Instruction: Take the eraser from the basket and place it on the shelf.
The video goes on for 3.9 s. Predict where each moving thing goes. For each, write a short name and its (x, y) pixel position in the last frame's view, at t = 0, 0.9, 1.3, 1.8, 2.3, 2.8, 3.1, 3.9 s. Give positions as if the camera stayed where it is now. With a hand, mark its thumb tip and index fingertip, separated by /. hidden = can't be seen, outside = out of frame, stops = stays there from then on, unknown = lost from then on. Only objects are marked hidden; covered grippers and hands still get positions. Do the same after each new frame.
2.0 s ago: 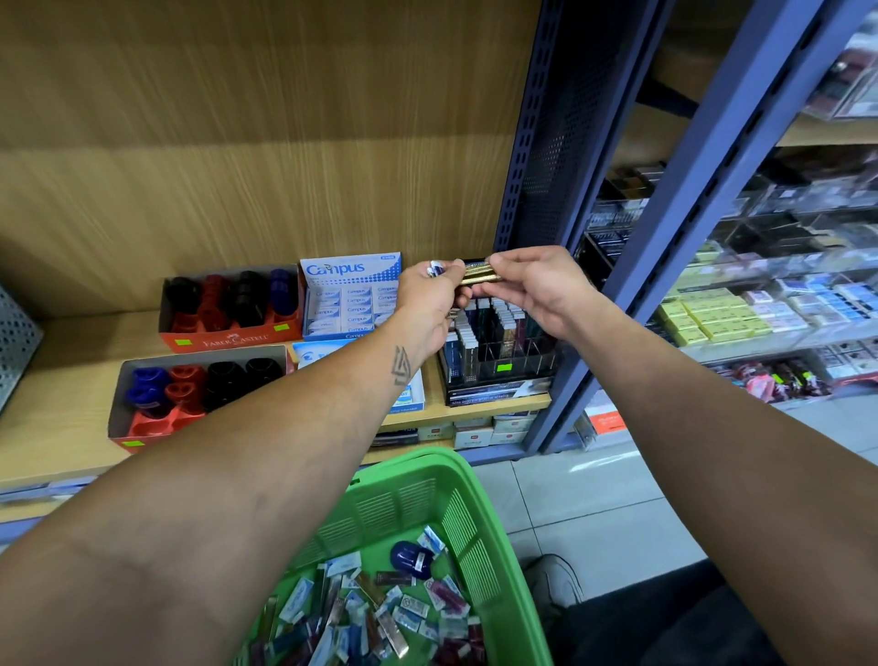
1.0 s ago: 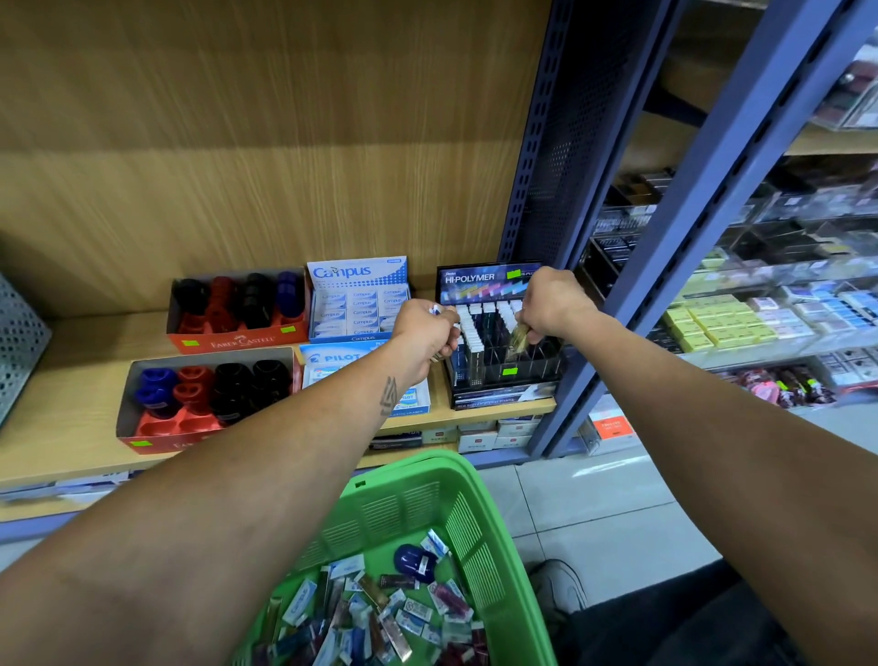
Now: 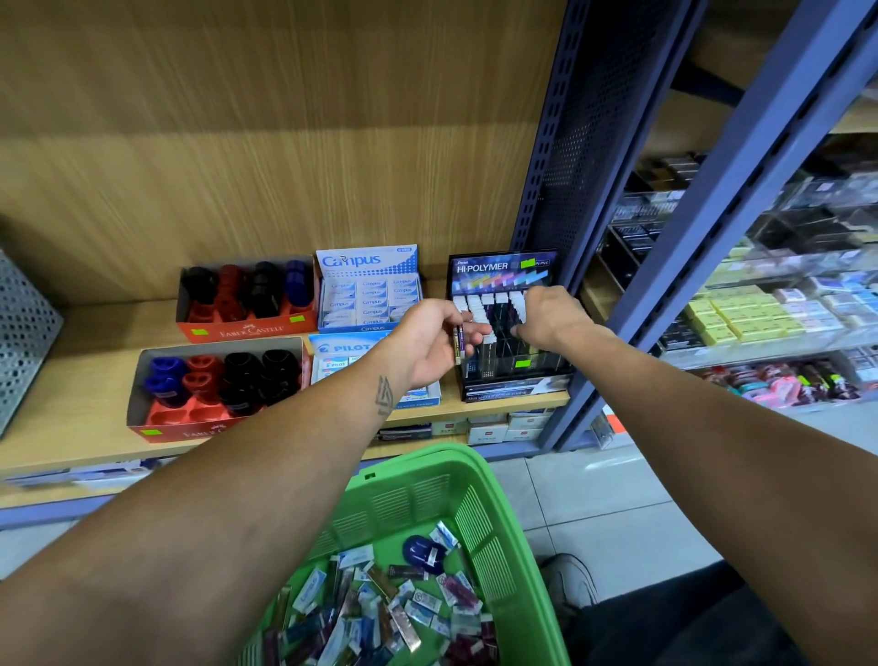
gold pencil lead case: (460, 341) (505, 298) (538, 336) (537, 343) stops
purple pencil lead case: hidden (441, 318) (464, 328) (469, 330) (440, 318) (456, 316) (464, 316) (505, 295)
left hand: (457, 331)/(470, 323) (430, 308)/(436, 293) (460, 318)/(463, 305) (476, 319)/(482, 315) (433, 326)/(433, 308) (455, 332)/(460, 308) (461, 326)/(462, 309) (446, 315)/(448, 292)
right hand: (520, 326)/(537, 313) (529, 296)/(515, 294) (551, 313)/(544, 317) (520, 293)/(516, 276) (551, 330)/(533, 331) (568, 318)/(539, 327) (558, 321)/(535, 313) (516, 278)/(511, 277)

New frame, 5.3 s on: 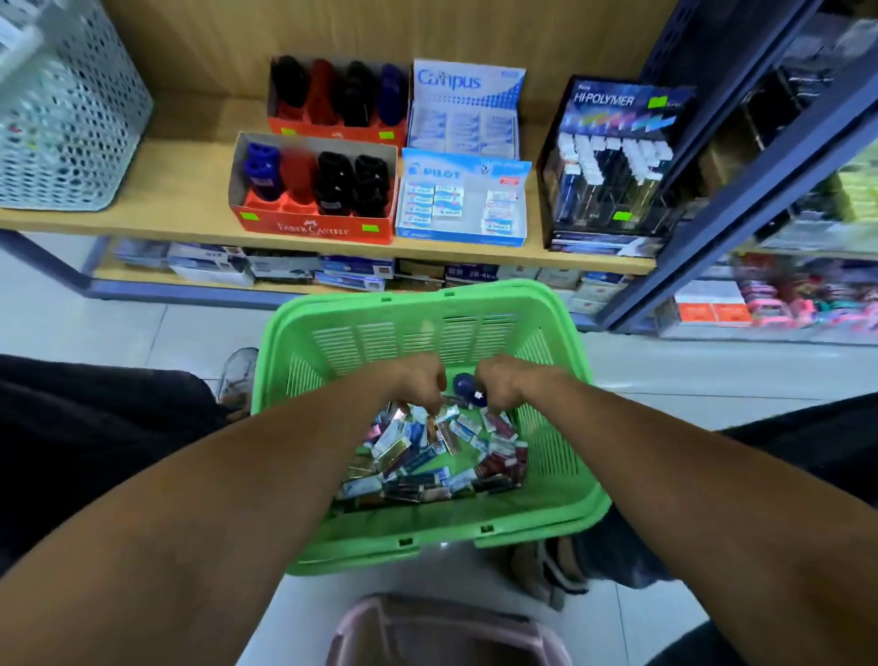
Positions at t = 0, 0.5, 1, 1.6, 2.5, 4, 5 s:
blue oval Faber-Castell eraser: (469, 389) (458, 387) (432, 362) (391, 160) (295, 128) (262, 157) (262, 157)
left hand: (433, 407)/(437, 385) (415, 400)/(423, 382) (417, 378)/(424, 370) (365, 182)/(366, 179) (234, 148)/(248, 135) (385, 316)/(388, 319) (399, 450)/(400, 425)
right hand: (495, 409)/(486, 393) (479, 386)/(471, 373) (436, 382)/(434, 378) (393, 149)/(387, 131) (286, 121)/(284, 94) (419, 317)/(405, 323) (425, 438)/(423, 412)

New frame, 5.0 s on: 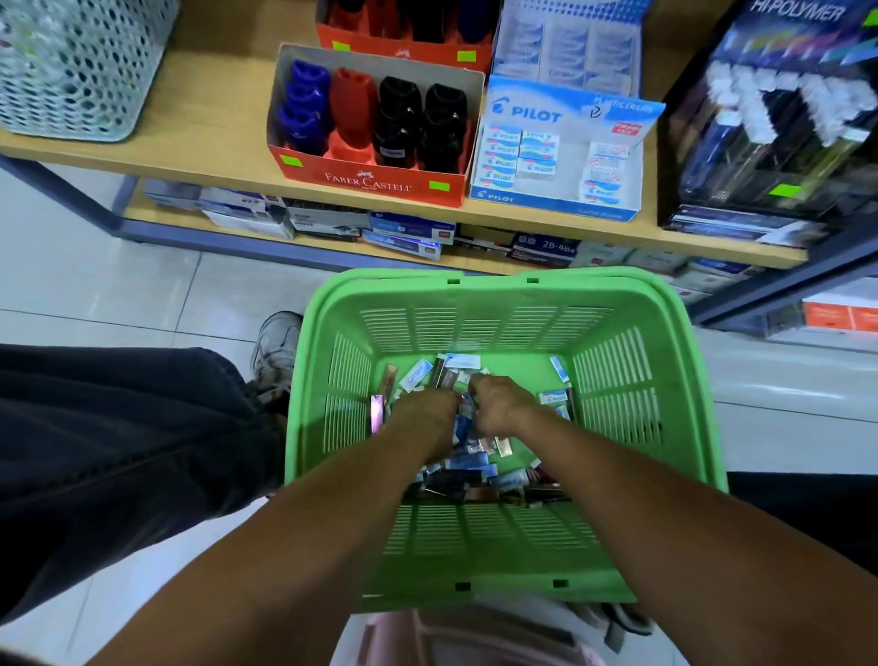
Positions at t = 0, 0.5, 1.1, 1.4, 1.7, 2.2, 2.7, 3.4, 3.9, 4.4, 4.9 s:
gold pencil lead case: hidden hidden hidden (473, 405) (515, 388) (582, 261) (606, 202) (611, 215) (699, 151) (864, 17) outside
blue pencil lead case: hidden hidden hidden hidden hidden (616, 256) (655, 171) (654, 189) (653, 200) (720, 130) (708, 167)
rose-gold pencil lead case: hidden hidden hidden hidden hidden hidden (579, 126) (615, 114) (638, 107) (675, 74) (669, 110)
left hand: (446, 443)/(448, 414) (447, 421)/(445, 398) (463, 418)/(450, 377) (492, 396)/(478, 367) (531, 375)/(526, 366) (633, 251)/(637, 231) (666, 179)/(685, 131) (643, 119)/(659, 156) (704, 139)/(708, 134) (760, 72)/(762, 97) (750, 117)/(743, 139)
right hand: (476, 432)/(475, 400) (475, 447)/(475, 429) (466, 439)/(452, 396) (497, 409)/(472, 371) (540, 393)/(512, 349) (645, 269)/(636, 214) (701, 165)/(701, 133) (618, 184)/(616, 163) (735, 133)/(730, 109) outside outside

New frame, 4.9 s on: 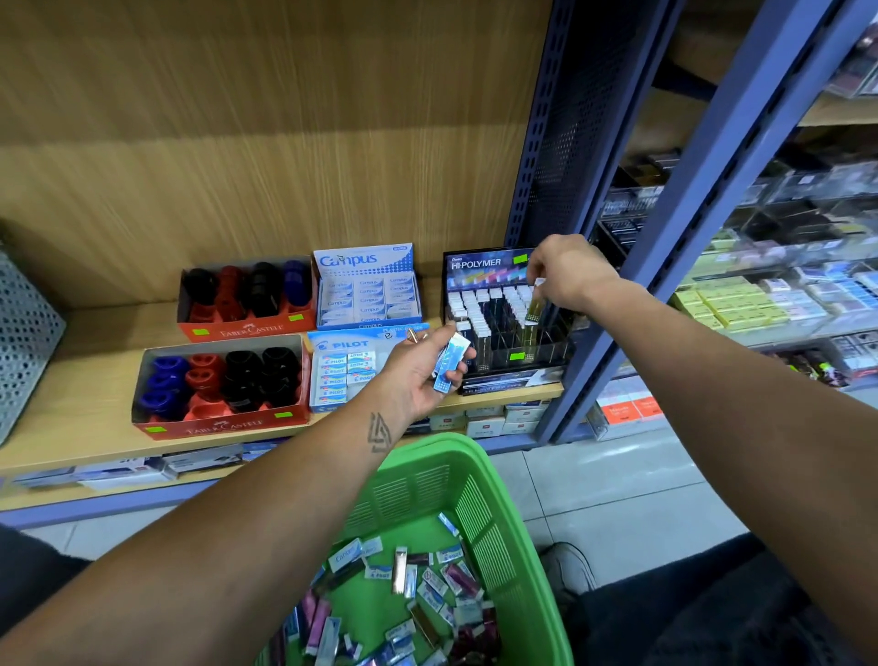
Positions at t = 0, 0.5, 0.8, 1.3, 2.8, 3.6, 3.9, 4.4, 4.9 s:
gold pencil lead case: (536, 302) (536, 308) (531, 301) (515, 321) hidden hidden hidden hidden hidden
blue pencil lead case: (450, 361) (450, 371) (449, 372) (446, 378) (448, 384) (422, 371) (420, 356) (495, 261) (496, 301)
white Campus eraser: hidden hidden hidden hidden hidden (407, 361) (413, 348) (425, 323) (437, 322)
rose-gold pencil lead case: (413, 336) (415, 342) (415, 342) (413, 346) (416, 353) (382, 356) (368, 356) (384, 331) (397, 328)
left hand: (459, 330)/(462, 342) (462, 337)/(459, 349) (462, 339)/(455, 350) (459, 343)/(454, 353) (462, 351)/(459, 360) (413, 338)/(435, 349) (412, 355)/(423, 354) (421, 330)/(422, 325) (432, 328)/(437, 326)
right hand: (537, 295)/(535, 283) (539, 301)/(534, 293) (530, 295)/(527, 286) (517, 312)/(515, 302) (554, 308)/(542, 303) (433, 362)/(431, 346) (432, 347)/(420, 332) (514, 248)/(505, 240) (512, 288)/(503, 290)

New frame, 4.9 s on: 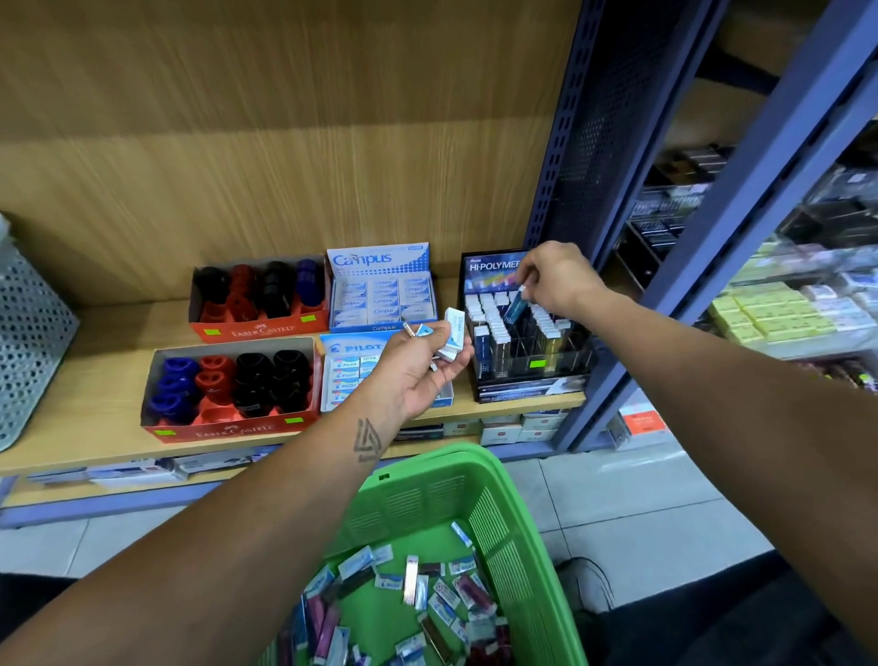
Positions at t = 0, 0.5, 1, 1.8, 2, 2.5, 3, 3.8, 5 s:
blue pencil lead case: (517, 306) (489, 323) (483, 355) (475, 352) (473, 351) stops
white Campus eraser: (454, 328) (446, 338) (449, 340) (411, 313) (371, 312) (355, 341) (397, 264) (377, 281) (405, 301)
white Campus eraser: (447, 349) (439, 357) (440, 361) (390, 350) (368, 337) (337, 330) (350, 316) (370, 297) (366, 298)
rose-gold pencil lead case: (413, 334) (406, 342) (404, 346) (339, 351) (316, 341) (318, 333) (303, 291) (338, 273) (337, 274)
left hand: (450, 334)/(455, 332) (443, 339)/(447, 342) (443, 343)/(449, 342) (374, 348)/(385, 342) (354, 339)/(365, 332) (351, 338)/(352, 333) (317, 299)/(330, 297) (353, 291)/(359, 277) (350, 288)/(362, 275)
right hand: (533, 293)/(525, 294) (495, 308)/(486, 306) (475, 325)/(469, 319) (421, 325)/(418, 307) (382, 325)/(384, 309) (346, 358)/(348, 334) (403, 283)/(403, 259) (389, 290)/(382, 273) (422, 309)/(415, 306)

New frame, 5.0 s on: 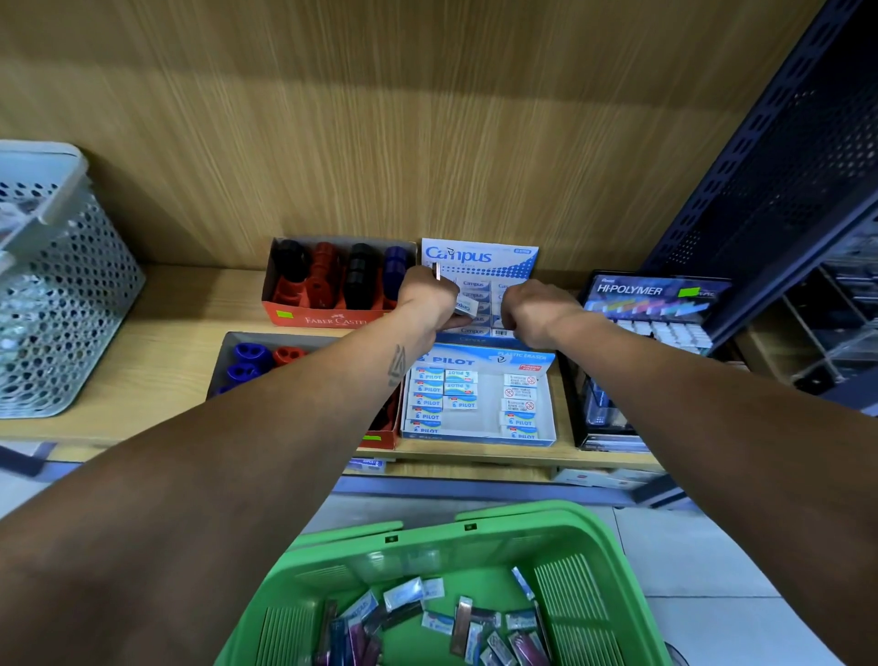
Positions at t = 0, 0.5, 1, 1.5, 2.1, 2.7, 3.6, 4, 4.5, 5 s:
white Campus eraser: (466, 305) (459, 309) (482, 290) (445, 285) hidden hidden hidden hidden hidden hidden
rose-gold pencil lead case: (438, 272) (433, 267) (417, 286) (399, 308) (537, 288) (752, 361) hidden hidden hidden hidden
left hand: (450, 290)/(467, 277) (447, 295)/(460, 281) (430, 292)/(443, 290) (416, 301)/(426, 293) (541, 317)/(542, 294) (649, 389)/(646, 371) (561, 498)/(593, 513) outside (381, 643)/(383, 592) (406, 663)/(402, 589)
right hand: (523, 324)/(513, 319) (505, 296)/(491, 289) (484, 297)/(489, 278) (465, 287)/(458, 265) (534, 305)/(528, 296) (778, 337)/(751, 342) (633, 428)/(604, 431) (530, 643)/(509, 609) (461, 644)/(458, 594) (442, 647)/(426, 588)

